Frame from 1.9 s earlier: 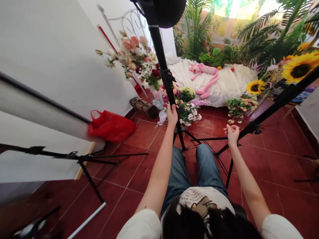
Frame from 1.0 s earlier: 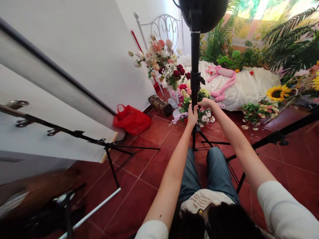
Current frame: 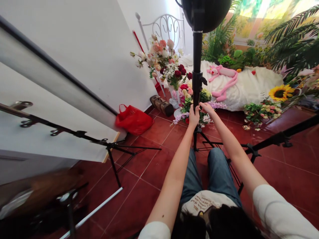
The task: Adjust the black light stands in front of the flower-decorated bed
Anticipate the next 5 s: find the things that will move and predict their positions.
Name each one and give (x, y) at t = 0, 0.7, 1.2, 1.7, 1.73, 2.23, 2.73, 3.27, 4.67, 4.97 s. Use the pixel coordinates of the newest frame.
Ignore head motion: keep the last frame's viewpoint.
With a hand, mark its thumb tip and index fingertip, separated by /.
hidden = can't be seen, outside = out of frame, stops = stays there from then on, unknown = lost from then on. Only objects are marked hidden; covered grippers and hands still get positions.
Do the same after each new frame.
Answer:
black light stand with rounded lamp head: (197, 80) (197, 81) (197, 81) (196, 88) stops
right hand: (198, 102)/(199, 106) (199, 96)/(200, 87) (189, 90)/(193, 84) (190, 106)/(195, 98) (190, 106)/(195, 98) (201, 112)/(200, 105) (201, 104)/(200, 103) (197, 105)/(201, 104) unknown

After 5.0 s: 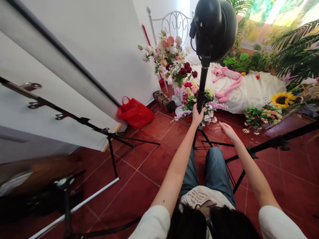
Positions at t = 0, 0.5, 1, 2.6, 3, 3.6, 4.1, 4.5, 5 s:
black light stand with yellow LED lamp: (297, 133) (297, 133) outside outside (312, 121) (310, 121) (312, 122) (310, 121) (308, 122)
left hand: (203, 108)/(200, 104) (231, 136)/(227, 133) (295, 131)/(291, 134) (294, 135)/(288, 131) (287, 138)/(284, 129) (285, 135)/(283, 131) (290, 138)/(285, 136) stops
right hand: (219, 123)/(218, 125) (261, 156)/(260, 156) (281, 149)/(278, 149) (295, 117)/(308, 109) (282, 129)/(297, 119) (282, 128)/(299, 121) (281, 152)/(287, 148) (280, 147)/(281, 150) (284, 144)/(278, 146)

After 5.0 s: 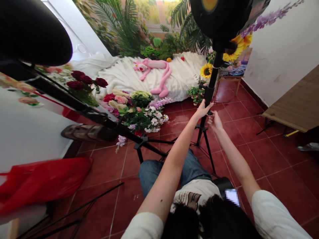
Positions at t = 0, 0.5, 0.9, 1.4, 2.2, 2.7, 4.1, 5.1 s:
black light stand with rounded lamp head: (86, 111) (86, 111) (86, 111) (86, 111) (65, 101) (70, 102) (57, 102) (36, 91)
black light stand with yellow LED lamp: (212, 85) (211, 85) (211, 87) (211, 93) stops
left hand: (214, 103)/(211, 102) (214, 102)/(211, 102) (200, 114)/(200, 110) (122, 131)/(127, 134) (110, 122)/(114, 120) (109, 124)/(114, 120) (109, 122)/(114, 119) (104, 125)/(114, 120)
right hand: (211, 110)/(209, 114) (208, 113)/(212, 112) (208, 114)/(212, 112) (210, 113)/(212, 113) (122, 111)/(129, 123) (114, 114)/(123, 121) (88, 124)/(97, 116) (88, 114)/(88, 104)

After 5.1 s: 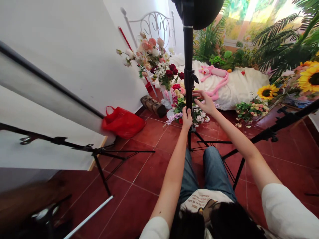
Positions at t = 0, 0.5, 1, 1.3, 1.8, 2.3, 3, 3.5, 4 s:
left hand: (189, 109)/(190, 107) (189, 108)/(190, 107) (189, 109)/(190, 107) (189, 108)/(191, 107) (189, 109)/(191, 107) (189, 108)/(191, 107) (233, 124)/(232, 123) (278, 122)/(274, 128) (277, 123)/(273, 129)
right hand: (192, 99)/(192, 92) (195, 102)/(194, 103) (191, 106)/(194, 106) (192, 106)/(193, 105) (195, 107)/(194, 108) unknown

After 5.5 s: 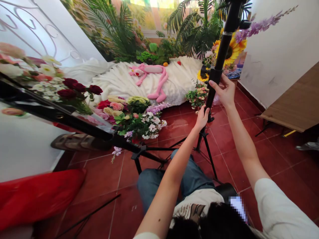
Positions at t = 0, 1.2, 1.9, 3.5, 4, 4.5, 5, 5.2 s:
black light stand with rounded lamp head: (55, 116) (55, 116) (55, 116) (47, 107) (51, 103) (59, 99) stops
black light stand with yellow LED lamp: (215, 76) (214, 78) (215, 79) (196, 112) stops
left hand: (208, 108)/(209, 107) (209, 107)/(209, 107) (209, 107)/(210, 107) (94, 134)/(110, 131) (98, 133)/(114, 133) stops
right hand: (209, 84)/(212, 72) (212, 117)/(212, 118) (211, 120)/(212, 115) (211, 118)/(217, 118) (174, 130)/(180, 130) (109, 123)/(120, 128) (115, 128)/(114, 125) (117, 127)/(111, 117)

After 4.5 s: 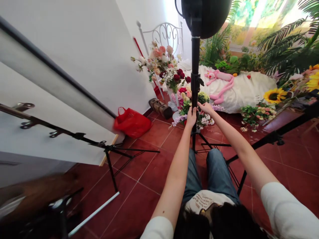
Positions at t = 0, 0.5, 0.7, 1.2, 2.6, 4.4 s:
black light stand with rounded lamp head: (195, 81) (195, 82) (195, 82) (194, 81) (195, 81) (195, 90)
right hand: (196, 104)/(199, 110) (197, 108)/(196, 106) (199, 108)/(199, 100) unknown

